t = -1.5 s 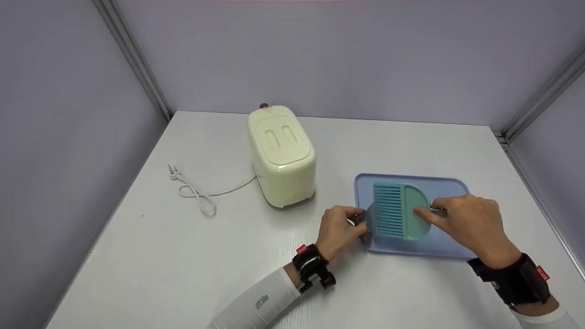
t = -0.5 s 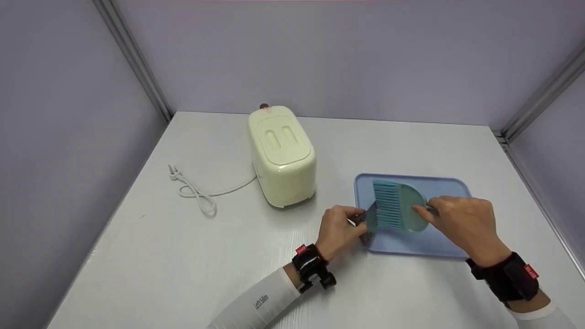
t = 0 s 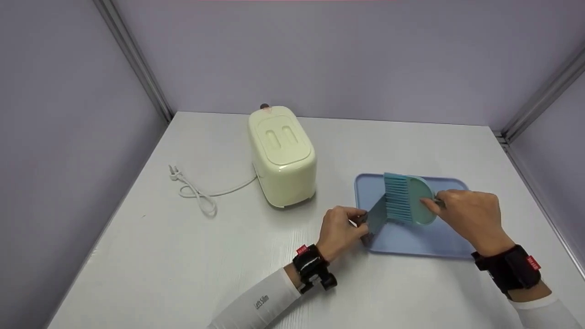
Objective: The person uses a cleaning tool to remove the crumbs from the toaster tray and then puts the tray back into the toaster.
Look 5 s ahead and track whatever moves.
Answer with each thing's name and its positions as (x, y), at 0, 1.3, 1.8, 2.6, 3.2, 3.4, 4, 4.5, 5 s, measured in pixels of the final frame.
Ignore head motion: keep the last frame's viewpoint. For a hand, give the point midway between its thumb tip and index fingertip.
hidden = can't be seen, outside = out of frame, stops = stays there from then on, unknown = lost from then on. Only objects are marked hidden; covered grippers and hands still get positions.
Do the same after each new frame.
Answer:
teal hand brush: (417, 200) (437, 192) (434, 193) (440, 187) (434, 190) (439, 187) (426, 200) (408, 211) (403, 209)
metal toaster crumb tray: (377, 216) (383, 213) (383, 213) (384, 214) (384, 216) (384, 215) (378, 217) (367, 227) (368, 227)
right hand: (436, 209) (453, 197) (452, 198) (457, 194) (452, 200) (455, 194) (439, 201) (423, 213) (423, 213)

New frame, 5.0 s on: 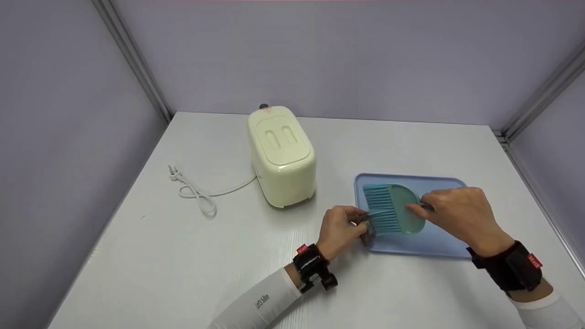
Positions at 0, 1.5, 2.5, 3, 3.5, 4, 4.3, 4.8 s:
teal hand brush: (402, 208) (423, 187) (439, 186) (434, 184) (436, 189) (441, 189) (444, 188) (437, 190)
metal toaster crumb tray: (367, 227) (381, 216) stops
right hand: (423, 213) (436, 187) (452, 184) (446, 185) (448, 186) (454, 188) (458, 187) (450, 187)

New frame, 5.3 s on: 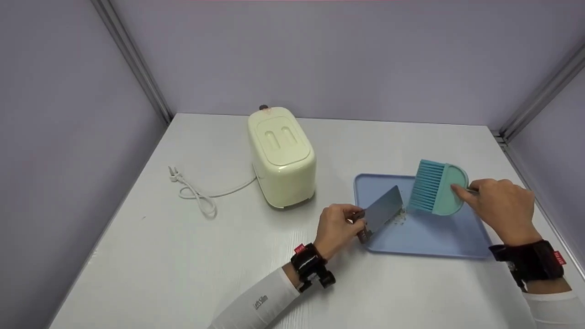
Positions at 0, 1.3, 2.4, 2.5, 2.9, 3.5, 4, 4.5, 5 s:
teal hand brush: (446, 189) (485, 199) (512, 209) (510, 209) (507, 212) stops
metal toaster crumb tray: (381, 212) (368, 209) (359, 210) (359, 210) (358, 210) (356, 209) (356, 207) stops
left hand: (363, 218) (348, 217) (339, 218) (339, 218) (338, 217) (337, 216) (336, 215) stops
right hand: (461, 190) (501, 212) (531, 226) (531, 227) (525, 230) (522, 235) (523, 237) (496, 211) (444, 204)

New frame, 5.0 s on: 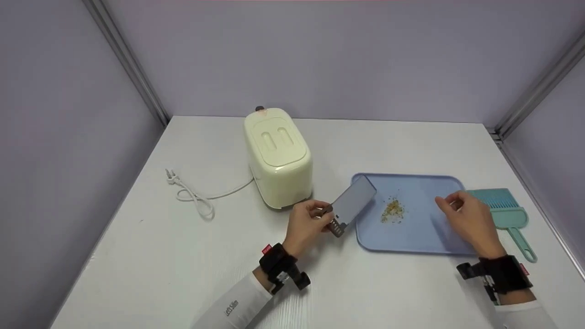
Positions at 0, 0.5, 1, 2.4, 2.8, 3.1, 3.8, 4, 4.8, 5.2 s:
metal toaster crumb tray: (352, 203) (350, 199) (349, 197) (347, 191) (345, 193) (343, 193) (341, 197) (342, 201) (327, 229) (321, 233)
left hand: (332, 212) (330, 212) (330, 211) (330, 213) (333, 216) (334, 218) (334, 219) (325, 211) (296, 177) (291, 166)
right hand: (440, 202) (392, 207) (367, 214) (344, 218) (349, 218) (348, 217) (351, 219) (354, 222) (343, 246) (337, 250)

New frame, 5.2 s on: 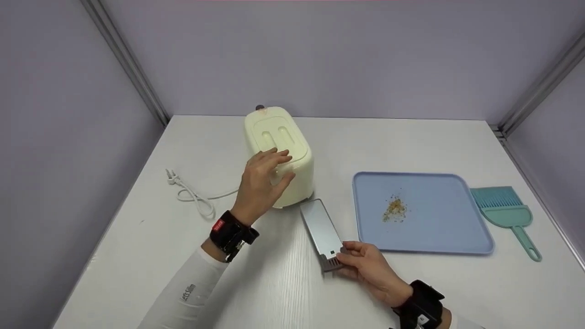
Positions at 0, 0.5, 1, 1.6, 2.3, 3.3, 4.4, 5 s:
metal toaster crumb tray: (323, 233) (316, 232) (313, 232) (310, 230) (306, 225) (303, 220) (299, 215) (297, 213)
right hand: (339, 250) (332, 249) (330, 248) (325, 246) (321, 238) (315, 225) (308, 212) (304, 206)

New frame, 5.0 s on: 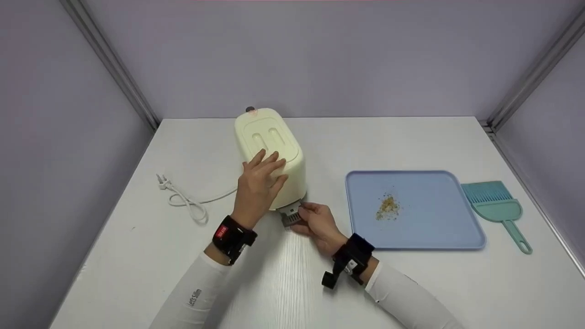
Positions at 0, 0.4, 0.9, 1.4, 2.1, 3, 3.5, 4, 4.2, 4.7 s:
right hand: (298, 207) (296, 209) (295, 207) (293, 204) stops

